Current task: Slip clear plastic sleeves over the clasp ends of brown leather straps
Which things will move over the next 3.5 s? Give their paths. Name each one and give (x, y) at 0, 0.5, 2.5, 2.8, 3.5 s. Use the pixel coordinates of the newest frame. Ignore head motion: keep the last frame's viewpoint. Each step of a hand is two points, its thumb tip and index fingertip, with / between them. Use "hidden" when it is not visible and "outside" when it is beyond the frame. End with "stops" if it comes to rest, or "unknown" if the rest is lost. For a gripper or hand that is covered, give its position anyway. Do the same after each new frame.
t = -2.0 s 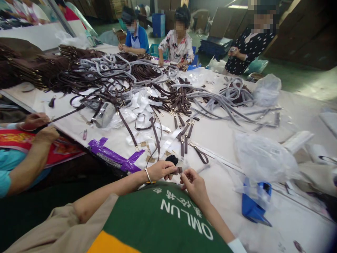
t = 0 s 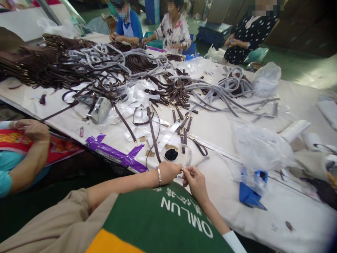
long brown leather strap with plastic sleeve: (183, 169) (186, 167) (179, 179) (182, 178) (195, 177)
left hand: (179, 174)/(178, 172) (185, 168)/(184, 170) (179, 180)/(180, 175) (179, 180)/(182, 180) (198, 183)/(198, 182)

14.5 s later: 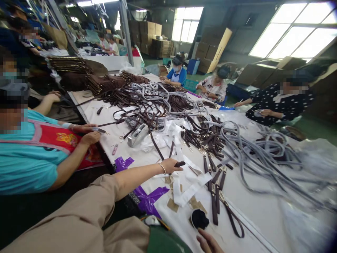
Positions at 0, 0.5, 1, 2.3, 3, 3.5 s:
short brown strap with clasp: (179, 164) (191, 137) (194, 145) hidden hidden hidden
long brown leather strap with gold buckle: (172, 149) (172, 149) (172, 149) (182, 199) (192, 188) (193, 182)
clear plastic sleeve: (193, 188) (193, 188) (193, 188) (195, 187) (203, 181) (202, 182)
left hand: (183, 170)/(176, 169) (190, 139)/(191, 138) (188, 143)/(188, 143) (174, 204)/(182, 205) (196, 188)/(195, 197) (197, 196)/(194, 196)

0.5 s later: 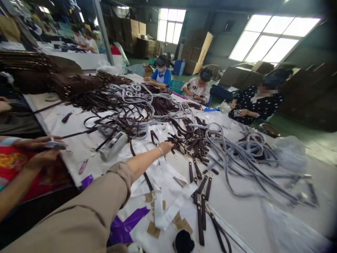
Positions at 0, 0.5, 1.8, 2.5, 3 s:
short brown strap with clasp: (173, 146) (179, 153) hidden hidden hidden
long brown leather strap with gold buckle: (154, 138) (154, 138) (159, 232) (170, 216) (170, 211)
clear plastic sleeve: (179, 202) (179, 202) (180, 203) (187, 199) (185, 202)
left hand: (172, 148)/(173, 147) (172, 151)/(172, 151) (150, 237)/(160, 236) (178, 211)/(177, 221) (178, 223)/(175, 221)

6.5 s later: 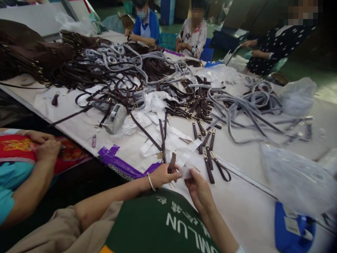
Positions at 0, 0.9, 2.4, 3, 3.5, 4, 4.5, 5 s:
long brown leather strap with gold buckle: (172, 165) (172, 168) (177, 188) (177, 178) (179, 177) (180, 175) (182, 176) (183, 175)
clear plastic sleeve: (188, 156) (190, 158) (189, 158) (189, 157) (193, 166) (186, 164) stops
left hand: (183, 175)/(182, 174) (180, 176)/(181, 174) (173, 196)/(177, 195) (175, 181)/(176, 187) (174, 181)/(176, 182) (182, 180)/(187, 167) (181, 181)/(186, 170) (183, 178)/(183, 174)
right hand: (194, 170)/(191, 169) (193, 172)/(191, 170) (198, 174)/(196, 175) (191, 174)/(189, 173) (197, 175)/(196, 175) (186, 179)/(183, 179) (189, 178)/(185, 176) (185, 180)/(191, 176)

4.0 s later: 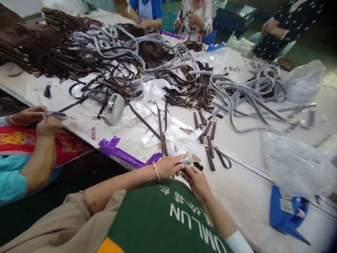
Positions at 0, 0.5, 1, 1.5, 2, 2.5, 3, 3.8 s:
long brown leather strap with gold buckle: (182, 163) (184, 164) (184, 163) (182, 168) (184, 166) (185, 166) (184, 168) (193, 175)
clear plastic sleeve: (187, 152) (188, 153) (188, 152) (188, 153) (190, 153) (192, 151) (188, 155) (193, 159)
left hand: (184, 167)/(188, 156) (182, 169)/(188, 157) (184, 166)/(184, 162) (180, 175)/(188, 170) (185, 173)/(191, 166) (185, 173)/(183, 168) (183, 173)/(182, 172) (188, 183)/(186, 178)
right hand: (187, 166)/(184, 167) (190, 165)/(186, 164) (187, 167)/(193, 163) (189, 170)/(187, 168) (193, 168)/(192, 165) (199, 165)/(199, 166) (189, 171)/(190, 172) (197, 178)/(197, 179)

